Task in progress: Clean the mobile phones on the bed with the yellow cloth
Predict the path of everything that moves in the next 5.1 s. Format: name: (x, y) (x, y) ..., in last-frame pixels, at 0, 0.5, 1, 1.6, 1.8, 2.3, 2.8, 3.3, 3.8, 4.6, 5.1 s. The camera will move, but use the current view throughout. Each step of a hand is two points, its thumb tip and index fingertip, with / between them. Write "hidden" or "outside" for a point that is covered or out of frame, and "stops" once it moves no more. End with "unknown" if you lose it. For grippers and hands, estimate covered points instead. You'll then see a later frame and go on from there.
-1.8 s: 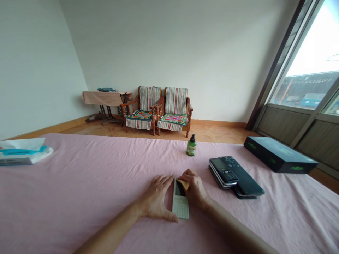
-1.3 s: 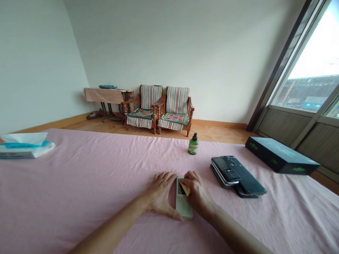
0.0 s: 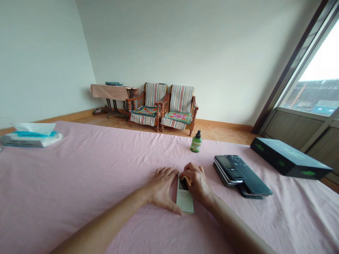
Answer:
yellow cloth: (188, 181) (188, 185) (192, 184) (182, 184) (187, 184) (182, 184) (181, 183) (187, 181) (196, 184) (190, 193) (185, 198)
right hand: (185, 178)/(179, 181) (185, 182)/(177, 184) (190, 179)/(185, 182) (185, 181)/(178, 181) (187, 179)/(183, 183) (182, 181)/(181, 183) (183, 181)/(180, 181) (188, 179)/(184, 181) (193, 183)/(186, 185) (190, 192)/(183, 198) (183, 199)/(177, 204)

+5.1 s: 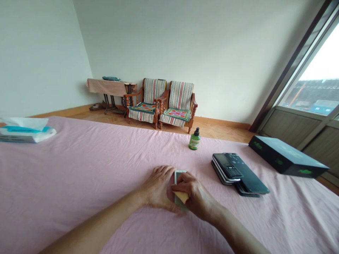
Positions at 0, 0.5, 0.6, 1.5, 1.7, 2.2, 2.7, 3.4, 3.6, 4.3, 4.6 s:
yellow cloth: (182, 196) (184, 198) (190, 196) (191, 196) (190, 194) (193, 190) (194, 192) (193, 196) (193, 192) (194, 200) (189, 207)
right hand: (179, 198)/(173, 202) (180, 197)/(175, 204) (183, 195)/(179, 204) (184, 195)/(176, 201) (184, 193)/(177, 197) (191, 190)/(185, 200) (191, 191)/(182, 196) (191, 195)/(184, 204) (189, 189)/(183, 197) (188, 196)/(184, 206) (186, 200)/(183, 211)

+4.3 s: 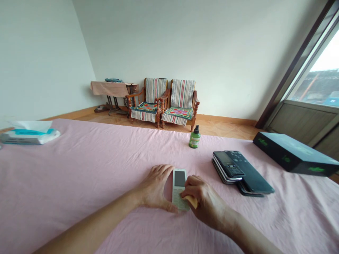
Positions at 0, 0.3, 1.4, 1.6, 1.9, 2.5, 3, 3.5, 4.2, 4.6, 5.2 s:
yellow cloth: (191, 200) (187, 207) (194, 196) (198, 195) (198, 200) (194, 200) (200, 196) (194, 203) (191, 203) (189, 203) (186, 206)
right hand: (186, 196)/(181, 206) (183, 200)/(180, 211) (191, 194)/(185, 200) (195, 191)/(186, 196) (191, 196)/(184, 198) (189, 194)/(183, 200) (197, 193)/(187, 198) (189, 197)/(181, 202) (184, 197)/(178, 205) (182, 198)/(175, 206) (180, 202)/(175, 207)

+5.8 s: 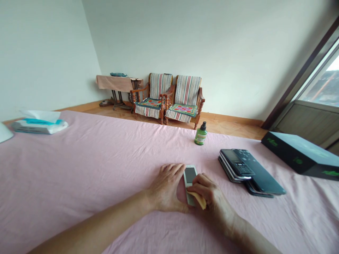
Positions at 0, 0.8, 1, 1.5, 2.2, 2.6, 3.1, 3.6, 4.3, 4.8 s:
yellow cloth: (199, 200) (197, 198) (203, 191) (202, 203) (204, 195) (205, 200) (206, 212) (207, 215) (205, 209) (205, 211)
left hand: (194, 211)/(190, 168) (192, 212)/(190, 167) (189, 212)/(190, 165) (187, 213)/(190, 166) unknown
right hand: (190, 196)/(185, 198) (191, 193)/(183, 196) (197, 188)/(188, 190) (196, 196)/(189, 204) (196, 191)/(189, 197) (199, 196)/(191, 204) (197, 202)/(189, 209) (197, 202)/(190, 211) (197, 200)/(190, 208) (197, 201)/(189, 208)

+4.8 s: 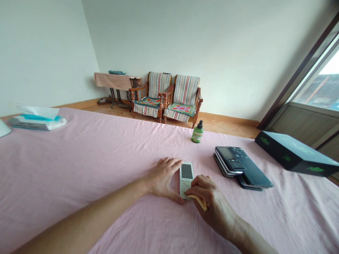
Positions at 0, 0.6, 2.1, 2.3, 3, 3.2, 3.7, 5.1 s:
yellow cloth: (199, 201) (195, 200) (196, 195) (205, 194) (193, 196) (193, 198) (207, 193) (201, 193)
right hand: (192, 193)/(184, 199) (187, 193)/(183, 203) (190, 191)/(183, 196) (201, 191)/(192, 196) (185, 190)/(182, 199) (186, 192)/(180, 199) (204, 190)/(195, 196) (196, 191)/(188, 196)

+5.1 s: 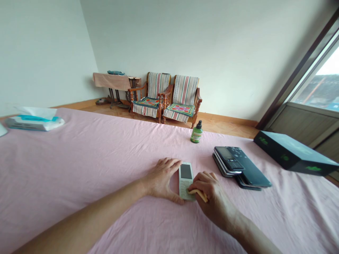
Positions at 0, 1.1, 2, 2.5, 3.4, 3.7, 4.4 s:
yellow cloth: (200, 194) (206, 190) (204, 193) (212, 190) (210, 197) (211, 195) (203, 197)
right hand: (195, 192)/(187, 197) (197, 184)/(193, 189) (197, 188)/(190, 194) (203, 188)/(195, 192) (206, 195)/(195, 202) (206, 193)/(195, 196) (198, 195)/(190, 200)

